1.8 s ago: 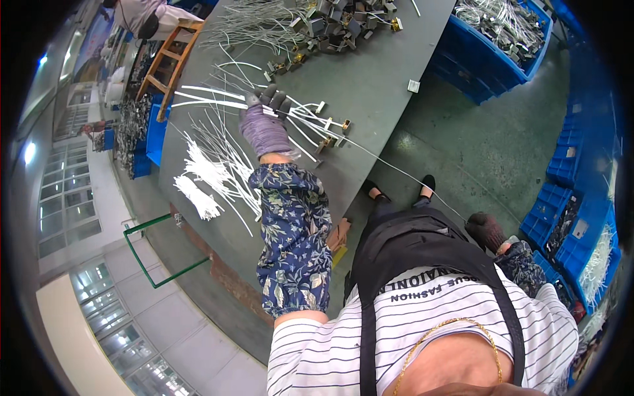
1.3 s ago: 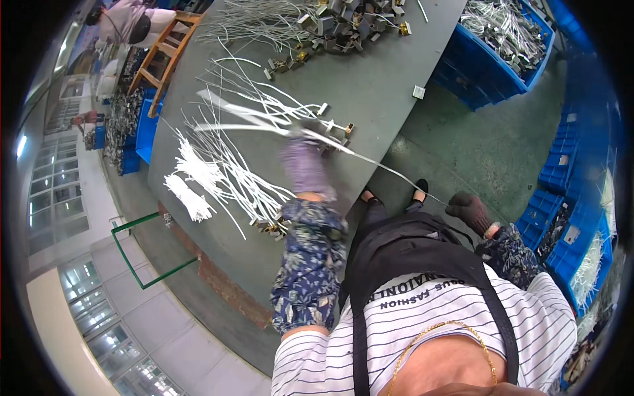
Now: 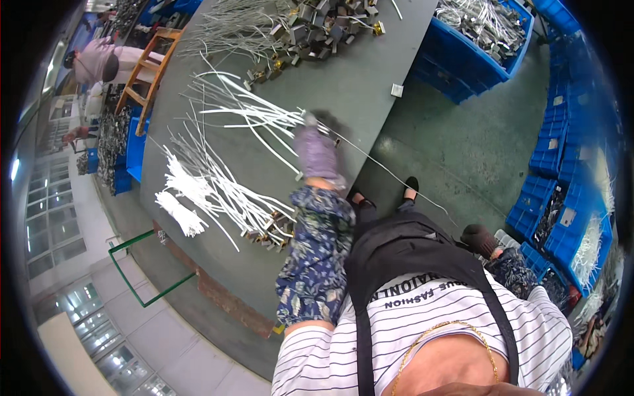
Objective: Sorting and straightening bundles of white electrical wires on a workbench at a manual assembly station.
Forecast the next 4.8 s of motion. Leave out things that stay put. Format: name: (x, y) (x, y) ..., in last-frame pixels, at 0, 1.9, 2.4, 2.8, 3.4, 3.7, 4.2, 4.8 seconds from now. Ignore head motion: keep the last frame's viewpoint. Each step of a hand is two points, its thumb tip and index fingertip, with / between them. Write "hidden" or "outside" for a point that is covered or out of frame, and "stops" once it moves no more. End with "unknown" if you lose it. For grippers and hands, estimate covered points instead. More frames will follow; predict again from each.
small bunch of white sleeves: (272, 112) (277, 112) (258, 93) (218, 103) hidden hidden hidden hidden
thick bunch of white sleeves: hidden hidden hidden hidden hidden hidden (191, 181) (191, 210)
thin wire with metal switch: hidden (330, 84) (397, 177) (387, 185) (269, 129) hidden hidden hidden
thin wire with metal switch: hidden hidden hidden hidden hidden (259, 61) (272, 67) (267, 66)
left hand: (311, 118)/(320, 120) (318, 129)/(326, 128) (312, 110)/(322, 108) (261, 107)/(270, 104) (299, 142)/(298, 140) (234, 188)/(239, 188) (200, 183)/(201, 195) (201, 216)/(206, 219)
right hand: (462, 238)/(463, 239) (372, 117)/(374, 113) (466, 231)/(466, 232) (467, 230)/(467, 231) (322, 123)/(320, 121) (277, 79)/(276, 68) (289, 88)/(294, 85) (286, 88)/(291, 83)

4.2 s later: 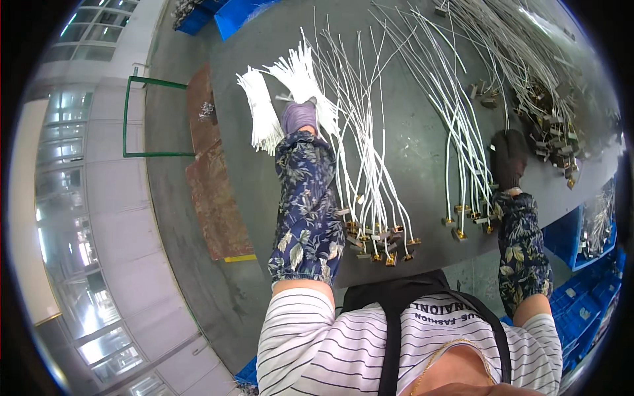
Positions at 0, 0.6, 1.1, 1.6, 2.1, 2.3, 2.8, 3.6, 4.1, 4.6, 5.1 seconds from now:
thick bunch of white sleeves: (302, 87) (282, 119) (247, 179) (275, 161) (261, 152) (312, 115) (487, 165) (446, 71) (501, 173) (471, 139) (487, 154)
thin wire with metal switch: (504, 104) (504, 99) (505, 100) (509, 100) (521, 125) (522, 131) (514, 180) (508, 271) (489, 251) (483, 190) hidden
left hand: (313, 99)/(296, 109) (290, 137)/(290, 142) (287, 183)/(277, 173) (310, 168)/(306, 164) (298, 161)/(304, 161) (341, 148)/(345, 156) (506, 195)/(508, 198) (485, 104)/(485, 106) (493, 215)/(490, 215) (465, 187)/(456, 193) (499, 188)/(500, 192)
right hand: (499, 136)/(501, 135) (499, 135)/(501, 133) (501, 134)/(503, 133) (501, 134)/(504, 131) (510, 170)/(511, 169) (522, 175)/(524, 173) (507, 241)/(509, 232) (486, 323)/(483, 324) (481, 310)/(480, 306) (483, 234)/(484, 219) (500, 246)/(494, 247)

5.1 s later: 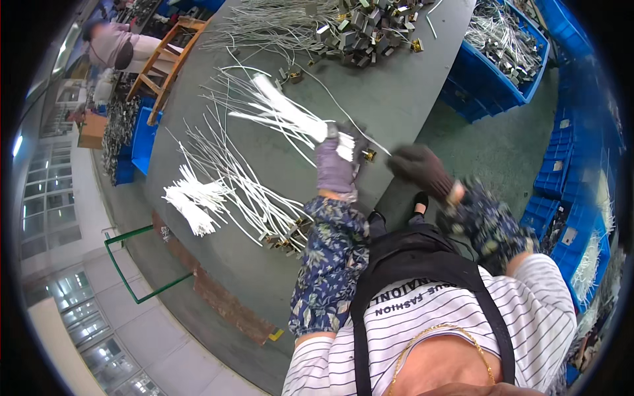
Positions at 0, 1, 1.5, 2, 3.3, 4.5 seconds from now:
thick bunch of white sleeves: (297, 117) (260, 112) (329, 116) (334, 101) (266, 96) (269, 114)
thin wire with metal switch: (342, 109) (415, 167) (405, 170) (375, 153) hidden hidden
thin wire with metal switch: hidden hidden hidden hidden (416, 142) (314, 119)
left hand: (330, 126)/(344, 126) (307, 112)/(310, 112) (365, 136)/(371, 137) (356, 140)/(353, 152) (315, 94)/(323, 97) (300, 142)/(308, 148)
right hand: (394, 160)/(395, 165) (479, 223)/(481, 233) (459, 215)/(462, 222) (401, 149)/(403, 140) (491, 209)/(492, 217) (355, 134)/(352, 112)

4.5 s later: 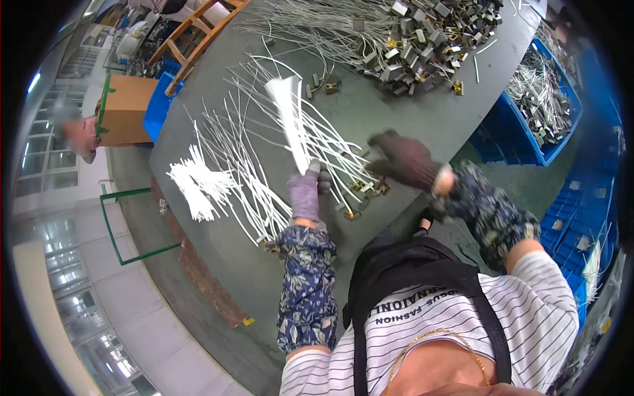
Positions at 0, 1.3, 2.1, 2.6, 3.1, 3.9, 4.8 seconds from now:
thick bunch of white sleeves: (291, 124) (349, 107) (378, 113) (274, 123) (368, 129) (344, 132) (398, 140)
thin wire with metal switch: hidden (445, 204) (456, 206) (434, 206) (430, 207) hidden hidden
thin wire with metal switch: hidden hidden hidden hidden hidden (394, 147) (429, 201)
left hand: (317, 160)/(322, 167) (377, 118)/(381, 122) (412, 141)/(416, 148) (317, 122)/(324, 121) (384, 175)/(382, 176) (374, 153)/(380, 153) (382, 168)/(385, 168)
right hand: (373, 167)/(375, 142) (490, 278)/(491, 275) (492, 263)/(492, 268) (487, 262)/(487, 265) (479, 258)/(479, 261) (439, 194)/(442, 191) (474, 240)/(473, 243)

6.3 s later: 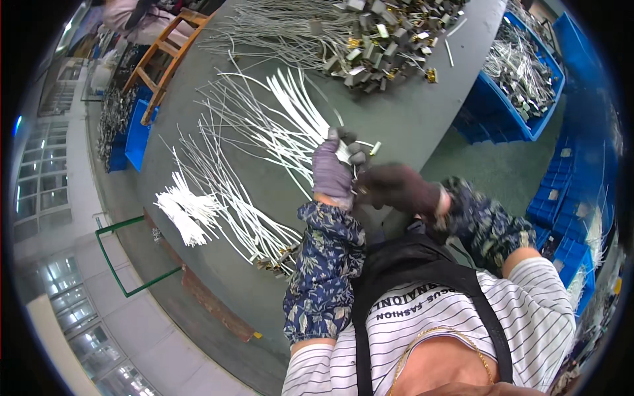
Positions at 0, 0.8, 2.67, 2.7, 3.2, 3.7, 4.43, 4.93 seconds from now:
thick bunch of white sleeves: (309, 117) (234, 110) (255, 133) (243, 142) (254, 150) (320, 121) (244, 122) (261, 130)
thin wire with metal switch: (339, 119) (424, 200) (302, 136) (297, 133) hidden hidden hidden hidden
thin wire with metal switch: hidden hidden hidden hidden (301, 90) (411, 178) (419, 202) (398, 196)
left hand: (331, 132)/(346, 134) (274, 105)/(285, 106) (287, 163)/(293, 168) (282, 166)/(290, 171) (283, 154)/(300, 151) (345, 129)/(354, 133) (278, 113)/(284, 110) (313, 153)/(322, 157)
right hand: (370, 195)/(366, 191) (485, 242)/(486, 244) (342, 161)/(342, 138) (332, 149)/(335, 124) (327, 136)/(321, 126) (470, 232)/(470, 227) (489, 249)/(491, 250) (465, 228)/(465, 229)

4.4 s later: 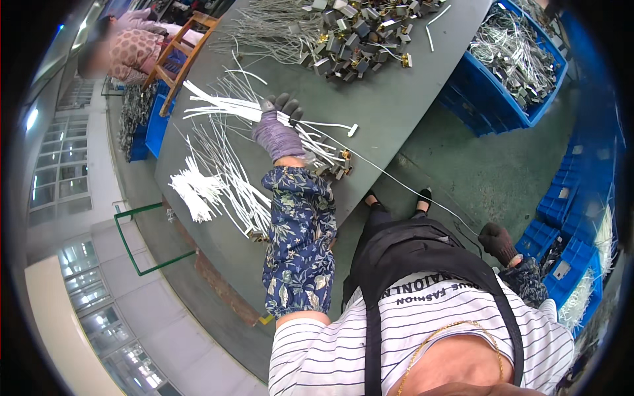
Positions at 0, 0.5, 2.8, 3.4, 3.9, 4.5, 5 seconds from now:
thick bunch of white sleeves: (238, 108) (252, 114) (321, 98) (258, 122) (281, 122) (242, 96) (270, 105)
thin wire with metal switch: (394, 179) (376, 174) hidden hidden hidden hidden hidden
thin wire with metal switch: hidden hidden (392, 156) (289, 113) hidden hidden hidden
thin wire with metal switch: hidden hidden hidden hidden (310, 118) (405, 162) (401, 173)
left hand: (265, 100)/(272, 98) (295, 132)/(304, 136) (358, 142)/(353, 145) (282, 144)/(291, 149) (303, 122)/(310, 120) (277, 90)/(288, 90) (308, 104)/(316, 104)
right hand: (481, 238)/(483, 240) (452, 213)/(452, 213) (456, 213)/(459, 216) (329, 115)/(320, 103) (369, 176)/(366, 174) (479, 234)/(477, 236) (478, 236)/(478, 238)

